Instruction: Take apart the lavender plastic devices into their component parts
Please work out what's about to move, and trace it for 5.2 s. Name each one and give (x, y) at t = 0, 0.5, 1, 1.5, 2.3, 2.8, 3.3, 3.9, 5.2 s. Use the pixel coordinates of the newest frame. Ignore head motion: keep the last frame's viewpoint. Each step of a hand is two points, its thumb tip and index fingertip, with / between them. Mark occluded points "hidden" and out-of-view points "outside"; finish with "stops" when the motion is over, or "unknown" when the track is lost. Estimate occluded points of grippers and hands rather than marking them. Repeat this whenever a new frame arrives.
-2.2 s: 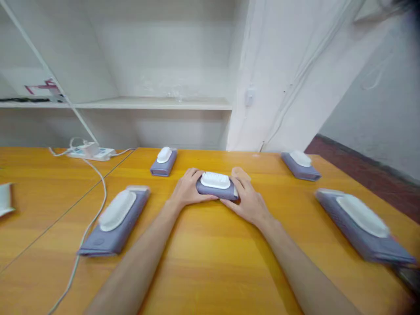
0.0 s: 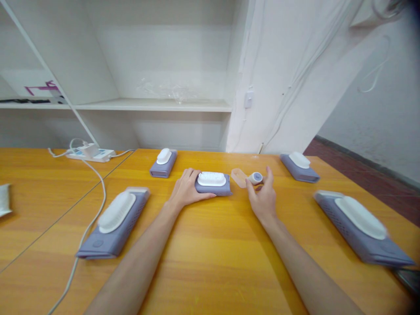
small white lint roller: (255, 179) (256, 174) (249, 173) (240, 180) (253, 178) stops
clear plastic roller cover: (239, 178) (240, 178) (239, 177) (238, 178) (252, 177) stops
left hand: (214, 195)/(203, 176) (213, 197)/(204, 177) (213, 197)/(203, 177) (213, 197)/(203, 177) (214, 198)/(205, 177) (211, 190)/(206, 169) (223, 202)/(209, 167) (217, 194)/(208, 170) (221, 191)/(206, 169)
right hand: (248, 180)/(265, 168) (253, 179)/(261, 168) (246, 181)/(259, 168) (244, 184)/(244, 181) (243, 182)/(249, 174) (218, 205)/(228, 178) (216, 203)/(224, 177) (214, 203)/(219, 177) (214, 200)/(224, 175)

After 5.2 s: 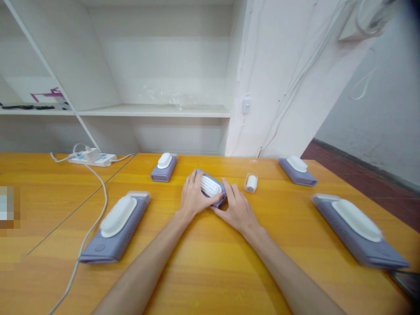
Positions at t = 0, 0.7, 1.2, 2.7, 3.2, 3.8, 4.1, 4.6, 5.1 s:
lavender device body: (211, 190) (213, 193) (217, 186) (217, 186) (217, 194) (216, 188) (220, 180) (213, 182) (214, 181)
white oval brush: (210, 186) (211, 185) (196, 176) (184, 180) stops
lavender oval end cap: hidden hidden hidden hidden hidden hidden (230, 200) (218, 204) (221, 200)
left hand: (220, 194)/(205, 173) (218, 192)/(205, 175) (206, 178)/(186, 166) (224, 206)/(215, 188) (211, 201)/(214, 186) (206, 186)/(197, 171) (211, 184)/(198, 167) (211, 182)/(202, 168) (212, 184)/(208, 170)
right hand: (214, 204)/(223, 179) (213, 205)/(222, 182) (219, 198)/(232, 180) (226, 197)/(225, 185) (229, 198)/(225, 180) (229, 193)/(231, 184) (236, 186)/(233, 183) (216, 203)/(220, 180) (218, 202)/(224, 176)

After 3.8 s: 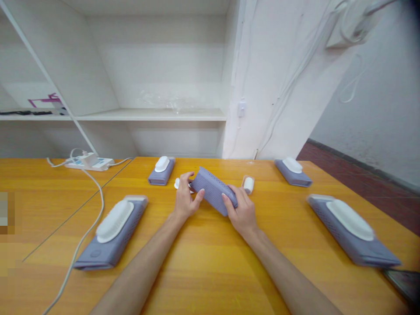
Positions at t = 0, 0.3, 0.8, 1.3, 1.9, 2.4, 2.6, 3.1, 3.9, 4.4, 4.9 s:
lavender device body: (213, 191) (216, 182) (210, 185) (210, 184) (209, 184) (210, 185) (210, 185) (201, 178) (186, 174) (207, 188) (211, 196)
lavender oval end cap: hidden (226, 202) (214, 206) (217, 203) (217, 203) (219, 205) (219, 204) (226, 201) (250, 190) (239, 190) (231, 190)
metal coil spring: hidden hidden hidden hidden hidden hidden hidden hidden (256, 171) (236, 167) (216, 171)
lavender slotted plate: hidden hidden hidden hidden hidden hidden hidden hidden (263, 157) (234, 149) (208, 159)
left hand: (202, 189)/(194, 174) (208, 187)/(195, 171) (207, 184)/(199, 171) (208, 187)/(205, 173) (207, 187)/(202, 173) (208, 188)/(198, 169) (208, 188)/(198, 170) (200, 180)/(190, 168) (185, 174)/(171, 169) (206, 184)/(199, 176) (215, 195)/(211, 182)
right hand: (225, 196)/(227, 187) (232, 189)/(230, 186) (213, 206)/(217, 183) (214, 205)/(221, 178) (215, 205)/(219, 179) (218, 206)/(215, 180) (218, 204)/(215, 180) (225, 200)/(225, 184) (252, 191)/(257, 181) (236, 194)/(247, 183) (228, 197)/(236, 184)

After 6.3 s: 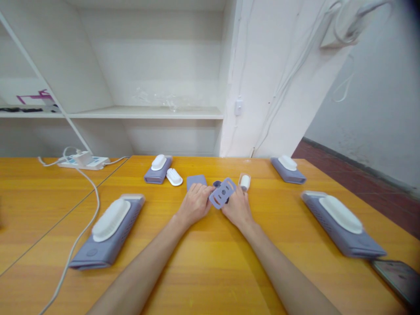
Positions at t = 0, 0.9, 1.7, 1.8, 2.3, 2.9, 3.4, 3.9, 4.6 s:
lavender device body: (198, 186) (198, 186) (198, 186) (198, 186) (198, 186) (198, 186) (198, 186) (198, 181) (202, 171)
metal coil spring: (222, 193) hidden (233, 182) (234, 184) (232, 181) (215, 196) (215, 198) (215, 211) (215, 211)
lavender slotted plate: (222, 193) (237, 200) (243, 198) (243, 201) (235, 206) hidden hidden hidden hidden
left hand: (214, 197)/(216, 193) (212, 195)/(214, 186) (207, 191)/(205, 192) (205, 191)/(205, 192) (220, 208)/(219, 201) (209, 193)/(210, 189) (211, 193)/(209, 189) (208, 191)/(210, 181) (205, 180)/(207, 174)
right hand: (221, 196)/(224, 182) (243, 188)/(236, 185) (255, 185)/(246, 181) (256, 185)/(247, 180) (225, 197)/(225, 186) (226, 193)/(225, 191) (222, 195)/(222, 188) (223, 194)/(225, 198) (222, 195)/(226, 201)

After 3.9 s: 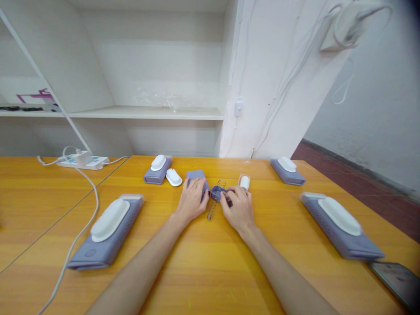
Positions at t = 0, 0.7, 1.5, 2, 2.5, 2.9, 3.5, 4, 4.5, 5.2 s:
lavender device body: (198, 182) (201, 171) (213, 166) stops
white oval brush: (174, 177) (174, 177) (174, 177) (174, 177) (173, 174) (188, 169) (214, 162) (213, 160) (215, 157) (217, 157)
left hand: (207, 191)/(209, 181) (204, 181)/(206, 175) (214, 173)/(216, 168) (211, 169)/(207, 163) (181, 175)/(181, 173) (188, 174)/(185, 168) (212, 169)/(211, 160) (212, 165)/(207, 154) (213, 162)/(210, 153) (217, 165)/(210, 152)
right hand: (223, 194)/(225, 199) (221, 195)/(225, 202) (222, 195)/(225, 203) (221, 195)/(224, 202) (221, 194)/(224, 201) (221, 194)/(224, 201) (221, 195)/(224, 201) (221, 195)/(223, 201) (223, 193)/(224, 199) (231, 189)/(230, 187)

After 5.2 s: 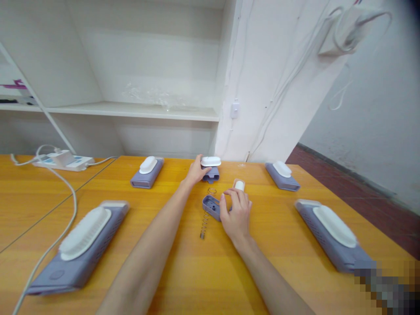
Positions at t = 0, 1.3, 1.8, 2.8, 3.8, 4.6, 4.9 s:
small white lint roller: (240, 186) (238, 190) (229, 176) (211, 168) stops
clear plastic roller cover: (239, 185) (237, 188) (228, 174) hidden hidden hidden hidden
metal coil spring: (204, 225) (204, 225) (204, 225) (204, 225) (185, 177) (196, 174) (196, 173)
left hand: (211, 169)/(204, 155) (194, 188)/(193, 188) (194, 189)/(193, 188) (204, 200)/(201, 187) (187, 187)/(187, 189) (197, 188)/(199, 181) (196, 189)/(201, 182)
right hand: (224, 197)/(224, 194) (238, 192)/(241, 193) (232, 179)/(231, 173) (209, 207)/(215, 186) (218, 211)/(218, 191) (227, 212)/(225, 207) (221, 211)/(221, 204)

